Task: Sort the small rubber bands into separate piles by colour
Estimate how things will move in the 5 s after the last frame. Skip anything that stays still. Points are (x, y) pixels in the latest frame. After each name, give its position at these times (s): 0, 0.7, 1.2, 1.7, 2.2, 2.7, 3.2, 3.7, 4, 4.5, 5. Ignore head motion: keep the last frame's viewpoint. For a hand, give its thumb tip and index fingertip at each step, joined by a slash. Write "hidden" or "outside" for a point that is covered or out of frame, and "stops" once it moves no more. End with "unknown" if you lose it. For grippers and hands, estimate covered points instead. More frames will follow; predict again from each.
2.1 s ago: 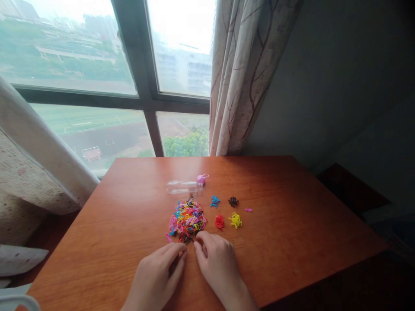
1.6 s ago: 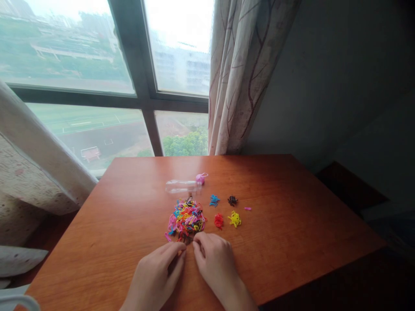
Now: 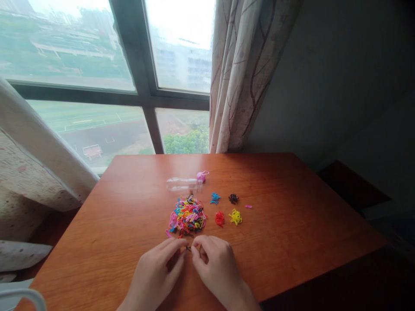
black rubber band: (191, 247) (238, 203) (237, 198) hidden hidden hidden hidden hidden hidden hidden hidden
black rubber band: (187, 248) (188, 243) (187, 243) (201, 229) (231, 197) hidden hidden hidden hidden hidden hidden
left hand: (181, 253)/(189, 247) (182, 251)/(186, 249) (182, 251)/(187, 248) (195, 235)/(199, 237) (226, 198)/(225, 201) unknown
right hand: (199, 249)/(195, 255) (242, 202)/(240, 206) (241, 197)/(240, 199) (219, 233)/(216, 237) (210, 248)/(206, 255) (210, 249)/(205, 254) (209, 248)/(204, 253) (205, 237)/(203, 233) (204, 230)/(203, 229) (204, 235)/(199, 238) (203, 238)/(198, 239)

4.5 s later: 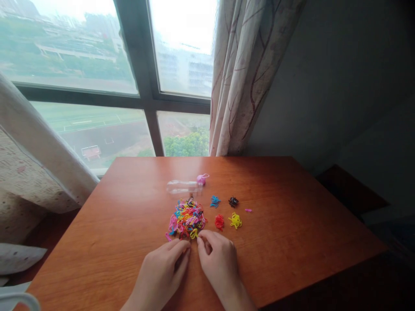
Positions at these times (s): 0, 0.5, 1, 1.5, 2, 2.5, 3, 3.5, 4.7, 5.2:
yellow rubber band: (195, 232) (196, 234) (234, 223) (236, 223) hidden hidden hidden hidden hidden hidden
black rubber band: hidden hidden hidden hidden (186, 243) (191, 241) (227, 199) (229, 197) hidden hidden
left hand: (185, 251)/(191, 253) (185, 252)/(191, 253) (186, 252)/(190, 253) (185, 252)/(190, 252) (179, 248)/(185, 244) (185, 243)/(190, 244) (222, 198)/(223, 201) (226, 198)/(229, 198) (179, 253)/(186, 254) (182, 253)/(187, 239)
right hand: (204, 239)/(199, 242) (203, 241)/(198, 243) (236, 228)/(233, 229) (241, 227)/(238, 226) (213, 243)/(206, 243) (210, 247)/(204, 252) (213, 253)/(208, 255) (214, 253)/(206, 251) (203, 244)/(200, 248) (201, 247)/(197, 250)

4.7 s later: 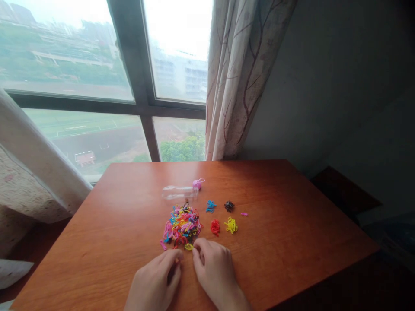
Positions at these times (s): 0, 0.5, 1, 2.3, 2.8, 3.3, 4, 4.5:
yellow rubber band: (189, 247) (188, 247) (188, 251) (199, 247) (233, 221) hidden hidden hidden
left hand: (174, 261)/(182, 262) (178, 261)/(183, 246) (179, 263)/(183, 261) (191, 250)/(195, 253) (226, 218)/(227, 223) (222, 214)/(225, 215) (175, 258)/(177, 259) (176, 258)/(180, 258)
right hand: (199, 251)/(196, 255) (197, 254)/(193, 257) (196, 255)/(193, 258) (210, 250)/(206, 258) (208, 256)/(203, 263) (208, 256)/(202, 261) (204, 253)/(202, 255) (199, 246)/(196, 248)

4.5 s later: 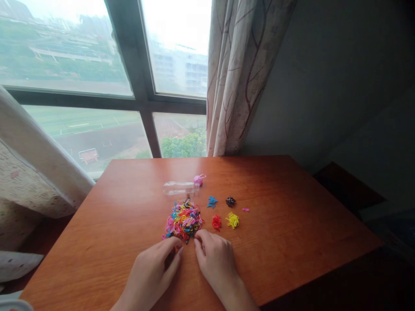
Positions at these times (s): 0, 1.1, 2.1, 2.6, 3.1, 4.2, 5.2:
black rubber band: (194, 237) (233, 207) (232, 204) hidden hidden hidden hidden
red rubber band: hidden hidden hidden (177, 242) (179, 245) (209, 220) hidden
left hand: (178, 252)/(182, 253) (179, 251)/(181, 254) (178, 252)/(181, 255) (172, 247)/(176, 243) (176, 248)/(178, 249) (203, 219)/(205, 220) (178, 252)/(184, 250)
right hand: (201, 241)/(197, 243) (236, 209)/(234, 211) (236, 208)/(234, 209) (206, 242)/(201, 247) (206, 244)/(201, 249) (205, 247)/(200, 252) (212, 213)/(211, 216)

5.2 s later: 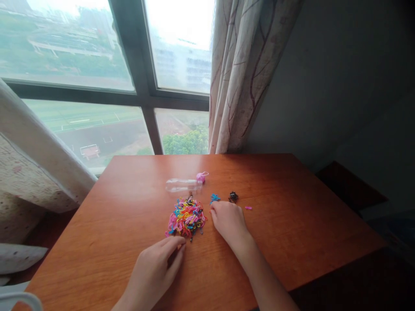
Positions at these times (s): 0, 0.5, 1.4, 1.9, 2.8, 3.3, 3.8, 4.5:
red rubber band: hidden hidden (189, 235) (189, 238) (222, 228) (219, 230) stops
black rubber band: (191, 239) (191, 239) (191, 239) (191, 239) (191, 239) (191, 239) (191, 239) (225, 207)
left hand: (180, 248)/(186, 247) (182, 248)/(186, 251) (181, 248)/(187, 248) (182, 247)/(187, 248) (182, 248)/(186, 251) (182, 248)/(186, 250) (186, 245)/(189, 246) (217, 206)/(217, 209)
right hand: (214, 210)/(213, 213) (223, 215)/(221, 220) (196, 238)/(194, 239) (196, 236)/(194, 241) (226, 229)/(224, 234) (221, 231)/(216, 235) (209, 243)/(206, 252) (209, 245)/(205, 253)

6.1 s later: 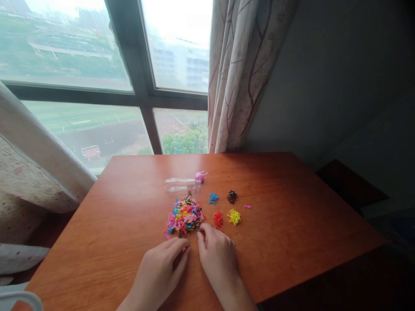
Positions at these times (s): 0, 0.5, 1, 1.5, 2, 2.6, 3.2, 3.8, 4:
blue rubber band: (199, 231) (195, 233) (214, 204) (213, 200) hidden hidden hidden hidden hidden
pink rubber band: hidden hidden hidden hidden hidden (178, 235) (181, 231) (186, 233) (194, 228)
left hand: (185, 250)/(190, 252) (186, 250)/(190, 254) (186, 250)/(189, 255) (186, 250)/(189, 256) (186, 250)/(189, 256) (176, 236)/(178, 230) (178, 236)/(181, 234) (182, 242)/(184, 242) (190, 237)/(191, 238)
right hand: (204, 235)/(200, 234) (204, 238)/(200, 241) (219, 208)/(216, 209) (219, 202)/(217, 204) (205, 232)/(200, 235) (201, 244)/(197, 251) (202, 244)/(196, 250) (201, 245)/(198, 253) (201, 244)/(195, 247)

